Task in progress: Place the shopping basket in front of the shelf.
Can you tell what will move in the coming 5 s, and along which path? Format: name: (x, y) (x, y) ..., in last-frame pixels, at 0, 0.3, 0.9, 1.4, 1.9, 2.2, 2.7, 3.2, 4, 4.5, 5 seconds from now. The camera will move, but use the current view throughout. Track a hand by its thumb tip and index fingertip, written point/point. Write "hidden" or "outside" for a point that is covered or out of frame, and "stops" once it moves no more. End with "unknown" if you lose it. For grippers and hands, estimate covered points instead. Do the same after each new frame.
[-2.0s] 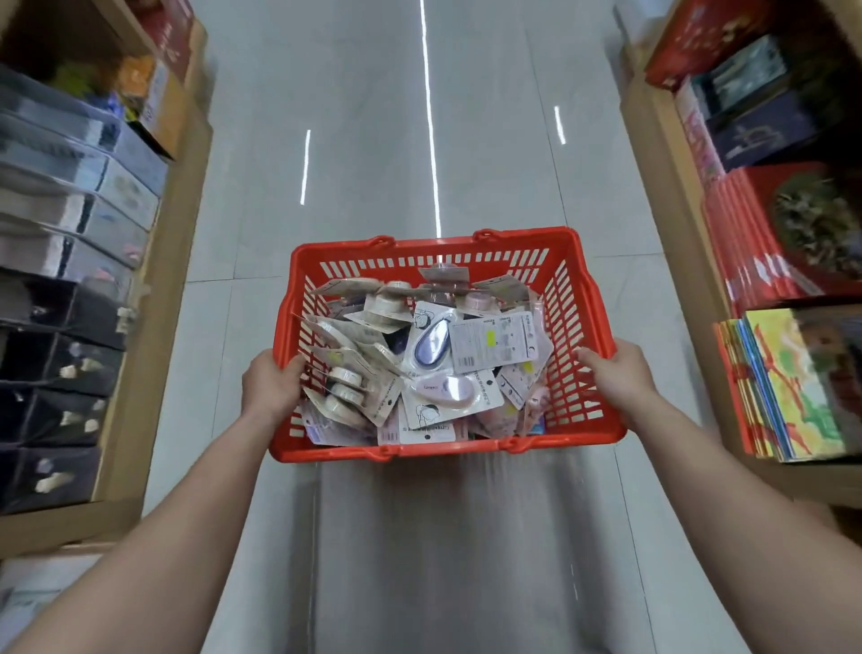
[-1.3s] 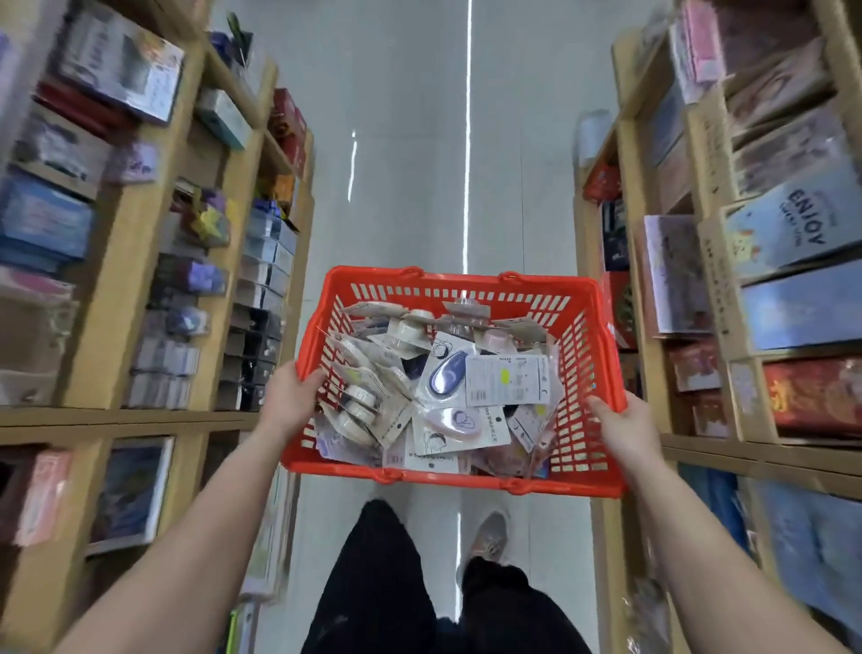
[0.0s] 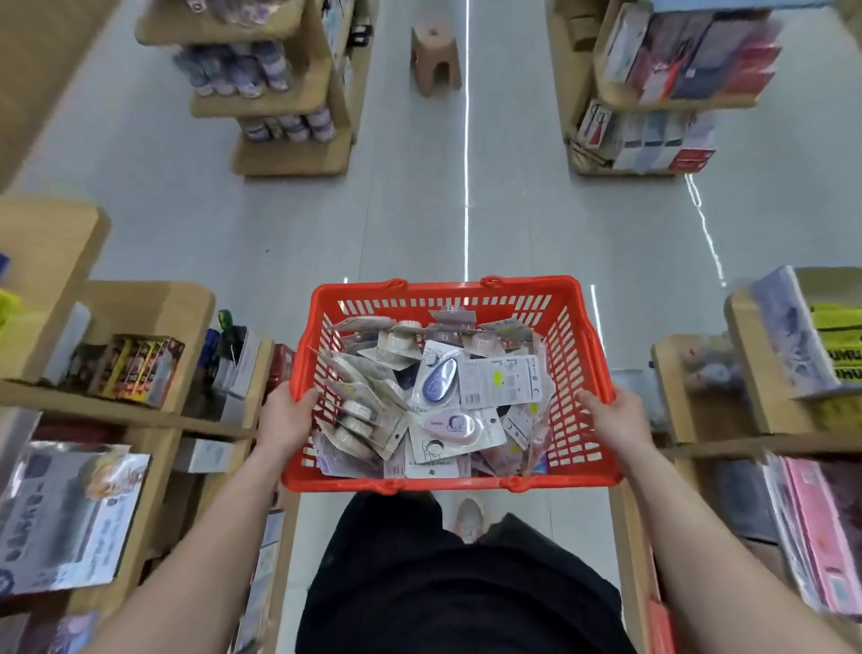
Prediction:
red shopping basket: (451, 387) (435, 265) (428, 90) outside outside outside outside outside outside outside outside
left hand: (316, 385)/(315, 389) (322, 268)/(320, 278) (337, 87)/(335, 98) outside outside outside outside outside outside outside outside
right hand: (579, 387)/(585, 389) (539, 258)/(547, 263) (510, 82)/(516, 91) outside outside outside outside outside outside outside outside

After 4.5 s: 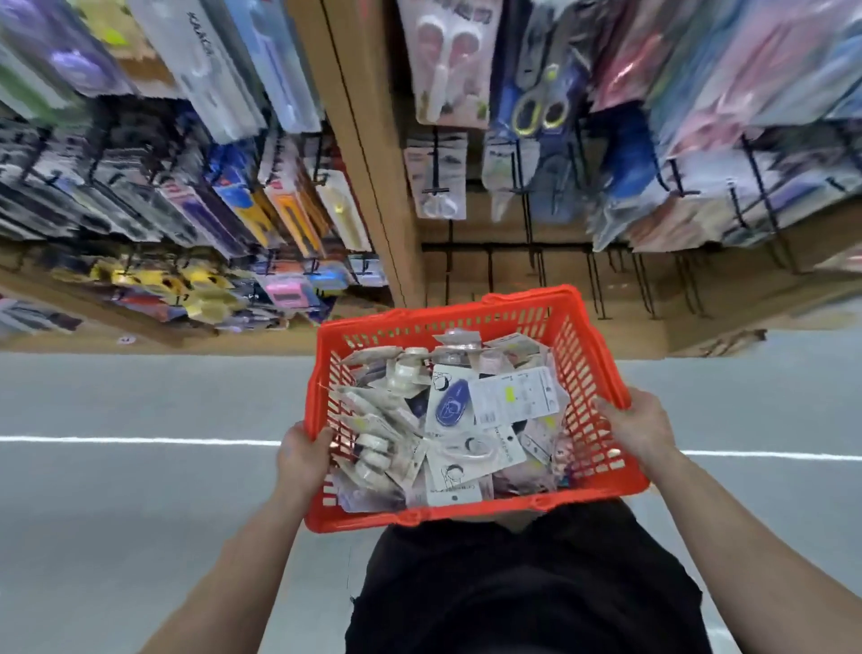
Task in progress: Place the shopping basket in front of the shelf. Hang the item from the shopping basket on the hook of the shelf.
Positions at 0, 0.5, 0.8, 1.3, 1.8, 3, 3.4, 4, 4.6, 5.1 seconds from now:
red shopping basket: (469, 411) (586, 410) (553, 413) (521, 400) (525, 408) stops
blue correction tape pack: (451, 401) (451, 401) (451, 401) (451, 401) (451, 401) (557, 430) (561, 436) hidden hidden hidden
pink correction tape pack: (474, 452) (474, 452) (474, 452) (474, 452) (474, 452) (474, 452) (522, 383) (500, 376) (504, 386) (490, 370)
lavender correction tape pack with yellow sticker: (513, 395) (513, 395) (513, 395) (513, 395) (513, 395) (563, 425) hidden hidden hidden hidden
left hand: (328, 431)/(326, 437) (477, 409)/(468, 415) (473, 409)/(462, 412) (457, 401)/(450, 402) (474, 406)/(458, 398) (529, 406)/(510, 388) (533, 401)/(520, 394) (528, 393)/(514, 383) (531, 419)/(523, 404) (521, 401)/(509, 391)
right hand: (595, 400)/(598, 400) (698, 412)/(697, 414) (633, 420)/(635, 423) (581, 403)/(585, 404) (582, 406)/(593, 397) (548, 400)/(554, 401) (541, 409)/(543, 404) (529, 405)/(531, 395) (536, 404)/(535, 389) (547, 425)/(546, 416)

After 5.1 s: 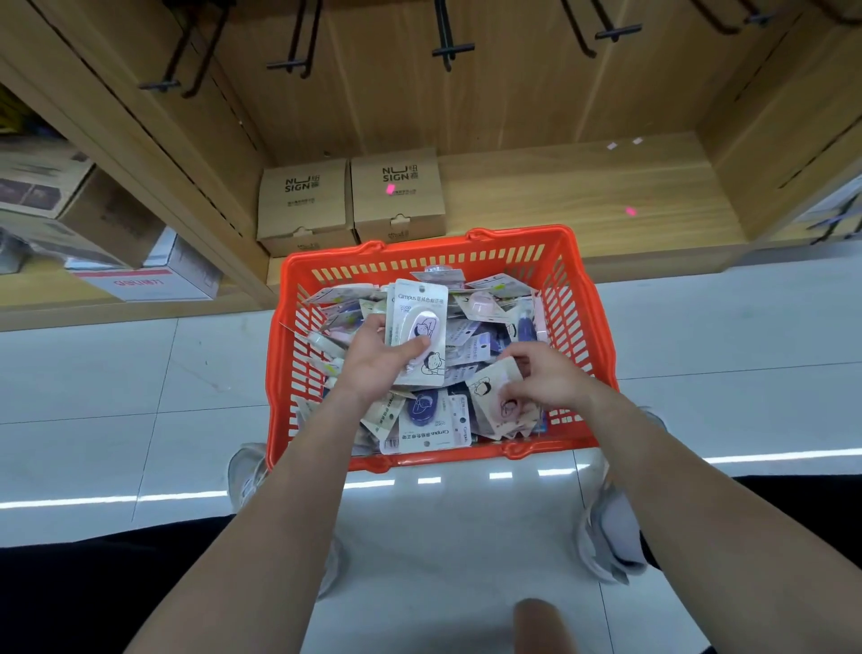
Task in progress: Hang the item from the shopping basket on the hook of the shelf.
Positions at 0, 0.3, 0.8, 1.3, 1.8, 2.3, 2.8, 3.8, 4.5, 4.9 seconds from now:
pink correction tape pack: (419, 332) (412, 324) (389, 335) (372, 337) (395, 341) hidden hidden hidden hidden hidden
pink correction tape pack: (500, 396) (507, 352) (499, 297) (458, 365) (449, 319) (372, 346) (375, 327) (244, 376) outside outside
lavender correction tape pack with yellow sticker: hidden hidden (444, 298) (450, 316) (451, 319) (453, 323) (425, 366) (392, 397) (291, 212) (205, 147)
left hand: (428, 338)/(402, 321) (426, 331)/(400, 310) (402, 333)/(382, 318) (382, 335)/(366, 330) (411, 319)/(387, 322) (401, 338)/(372, 319) (404, 327)/(376, 310) (294, 372)/(267, 344) (122, 227)/(87, 195) (78, 231)/(48, 210)
right hand: (504, 398)/(498, 375) (514, 344)/(516, 325) (524, 285)/(533, 260) (470, 363)/(496, 350) (478, 337)/(486, 313) (476, 320)/(480, 299) (425, 350)/(429, 333) (371, 403)/(415, 352) (298, 201)/(297, 187) (206, 134)/(202, 114)

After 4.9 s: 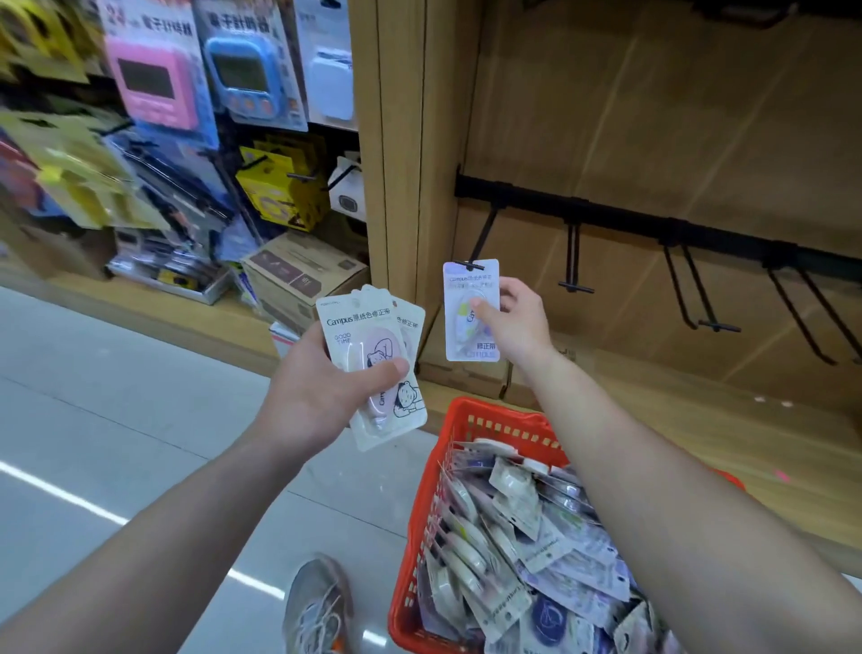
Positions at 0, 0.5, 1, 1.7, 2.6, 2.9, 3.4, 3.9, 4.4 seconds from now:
blue correction tape pack: hidden hidden hidden hidden (441, 337) (447, 359) (443, 372) (451, 373) (456, 374)
pink correction tape pack: hidden hidden hidden (475, 365) (482, 372) (495, 381) (557, 338) (558, 325) (558, 330)
pink correction tape pack: (372, 367) (375, 360) (488, 377) (623, 367) (623, 296) stops
lavender correction tape pack with yellow sticker: (471, 310) (471, 302) (471, 285) stops
left hand: (402, 366)/(378, 336) (400, 370)/(376, 340) (472, 380)/(444, 345) (482, 364)/(454, 329) (489, 377)/(453, 336) (506, 394)/(463, 341) (463, 377)/(439, 348) (471, 374)/(443, 348) (479, 374)/(451, 345)
right hand: (474, 300)/(482, 288) (475, 289)/(481, 299) (467, 394)/(481, 366) (551, 394)/(564, 382) (566, 350)/(587, 347) (504, 386)/(506, 382) (566, 341)/(571, 323) (569, 329)/(575, 321) (572, 334)/(573, 332)

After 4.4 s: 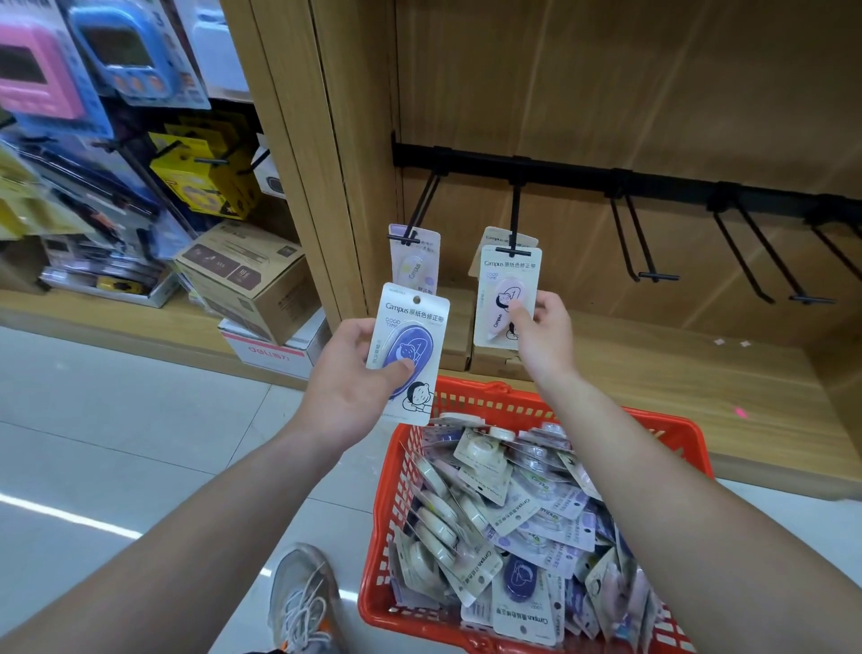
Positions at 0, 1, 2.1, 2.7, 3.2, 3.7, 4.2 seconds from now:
blue correction tape pack: (407, 353) (611, 342) (617, 280) stops
pink correction tape pack: (506, 297) (506, 264) stops
pink correction tape pack: hidden (644, 486) (612, 481) (590, 492) (590, 514) (585, 506) (567, 495)
white correction tape pack: hidden hidden hidden (501, 457) (517, 483) (513, 477) (518, 495)
white correction tape pack: hidden hidden hidden hidden hidden (487, 471) (498, 486)
left hand: (417, 353)/(388, 326) (628, 347)/(612, 329) (568, 379)/(561, 367) (509, 489)/(490, 453) (514, 501)/(512, 506) (527, 479)/(471, 448) (546, 499)/(503, 458)
right hand: (518, 300)/(520, 297) (678, 440)/(684, 434) (629, 457)/(627, 451) (581, 511)/(607, 487) (573, 537)/(603, 508) (578, 491)/(593, 488) (561, 492)/(567, 477)

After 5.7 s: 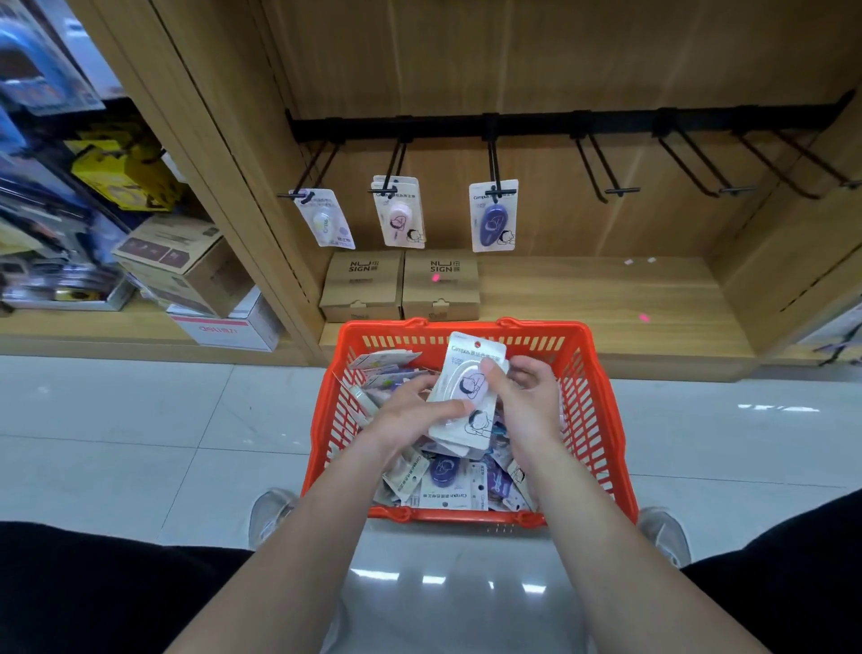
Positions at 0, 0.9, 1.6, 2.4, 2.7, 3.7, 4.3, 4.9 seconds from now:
pink correction tape pack: (470, 388) (430, 261) (399, 238) (400, 217) stops
white correction tape pack: (442, 425) (331, 308) (322, 279) (494, 267) (558, 257) (611, 187) stops
white correction tape pack: hidden (342, 258) (330, 233) (467, 238) (495, 266) (563, 255) (589, 237) (611, 205)
left hand: (475, 404)/(452, 380) (336, 281)/(316, 270) (326, 267)/(306, 259) (494, 256)/(465, 247) (496, 258)/(482, 254) (559, 263)/(548, 253) (586, 241)/(577, 234) (536, 307)/(522, 288)
right hand: (480, 364)/(503, 361) (434, 251)/(442, 251) (400, 223)/(411, 231) (491, 271)/(487, 263) (558, 264)/(557, 258) (610, 245)/(626, 240) (610, 293)/(617, 290) (592, 309)/(599, 303)

